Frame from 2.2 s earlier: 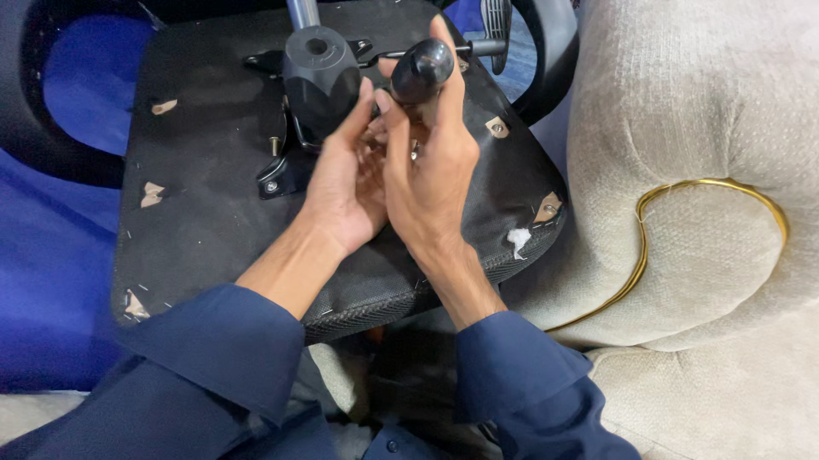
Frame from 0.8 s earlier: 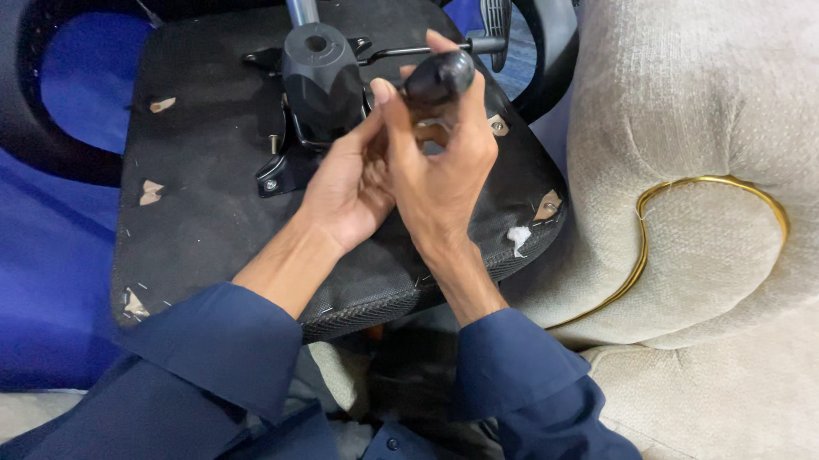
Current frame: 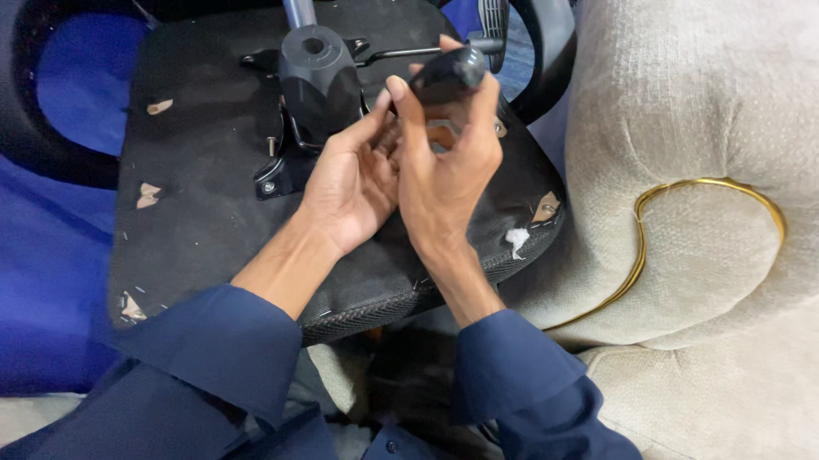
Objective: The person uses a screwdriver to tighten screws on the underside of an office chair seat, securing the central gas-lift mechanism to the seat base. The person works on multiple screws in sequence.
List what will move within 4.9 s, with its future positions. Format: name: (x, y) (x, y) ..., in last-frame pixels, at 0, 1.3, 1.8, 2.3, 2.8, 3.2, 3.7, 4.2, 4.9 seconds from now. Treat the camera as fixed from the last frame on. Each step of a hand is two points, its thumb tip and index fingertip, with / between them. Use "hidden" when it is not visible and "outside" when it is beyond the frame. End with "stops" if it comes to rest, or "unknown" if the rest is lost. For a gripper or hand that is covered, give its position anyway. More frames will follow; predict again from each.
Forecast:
black-handled screwdriver: (439, 80) (426, 81) (430, 92) (424, 99) (428, 105) (423, 100) (434, 98) (435, 99) (429, 92)
left hand: (378, 96)/(406, 104) (373, 84)/(415, 111) (374, 102)/(409, 122) (366, 107)/(403, 108) (370, 106)/(398, 120) (373, 81)/(400, 111) (380, 89)/(400, 117) (367, 96)/(403, 114) (380, 92)/(435, 112)
right hand: (396, 87)/(445, 42) (387, 91)/(433, 47) (390, 98)/(426, 56) (375, 94)/(416, 60) (382, 103)/(416, 57) (383, 110)/(414, 69) (387, 103)/(421, 63) (390, 106)/(423, 73) (392, 101)/(457, 38)

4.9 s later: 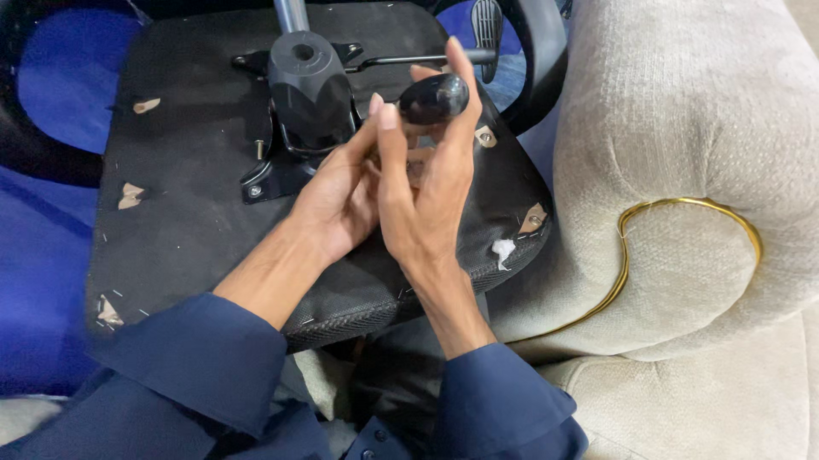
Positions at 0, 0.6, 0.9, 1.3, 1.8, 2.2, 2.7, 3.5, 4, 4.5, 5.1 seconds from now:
black-handled screwdriver: (425, 103) (431, 103) (430, 107) (441, 107) (425, 104) (436, 110) (436, 111) (441, 120) (439, 118) (434, 109) (423, 109)
left hand: (376, 101)/(430, 122) (378, 102)/(414, 123) (381, 119)/(413, 122) (377, 111)/(414, 120) (376, 102)/(411, 125) (388, 98)/(433, 119) (372, 115)/(401, 128) (384, 132)/(397, 139) (387, 131)/(403, 134) (379, 124)/(405, 130) (377, 96)/(402, 115)
right hand: (387, 113)/(454, 54) (396, 105)/(445, 69) (392, 106)/(449, 64) (401, 101)/(449, 67) (386, 118)/(451, 65) (393, 105)/(441, 73) (397, 106)/(457, 60) (421, 98)/(443, 86) (432, 105)/(442, 107) (438, 100)/(464, 94) (414, 117)/(458, 105)

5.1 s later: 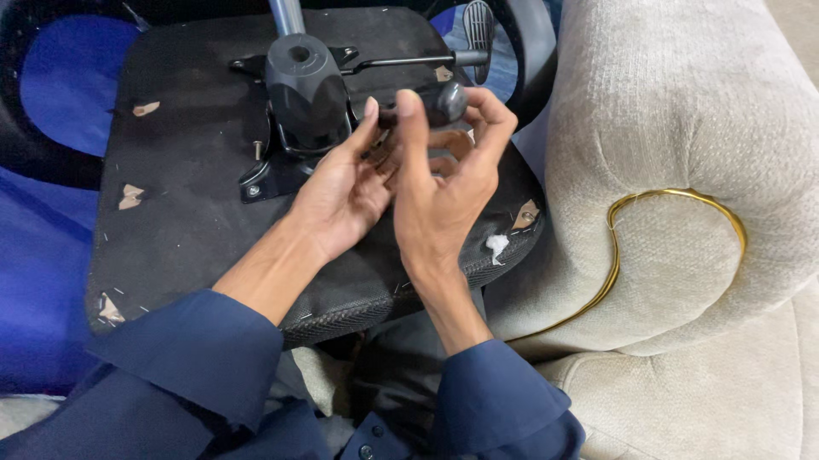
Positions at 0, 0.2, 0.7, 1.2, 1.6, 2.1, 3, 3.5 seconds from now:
black-handled screwdriver: (417, 109) (418, 115) (417, 114) (417, 114) (465, 23) outside outside outside
left hand: (372, 96)/(397, 115) (361, 106)/(395, 124) (364, 107)/(403, 128) (365, 147)/(359, 137) (311, 99)/(282, 45) (301, 55)/(295, 30) (339, 53)/(317, 22) (346, 36)/(335, 15)
right hand: (408, 116)/(452, 104) (400, 113)/(449, 75) (380, 114)/(421, 76) (375, 113)/(415, 98) (434, 8)/outside outside outside outside

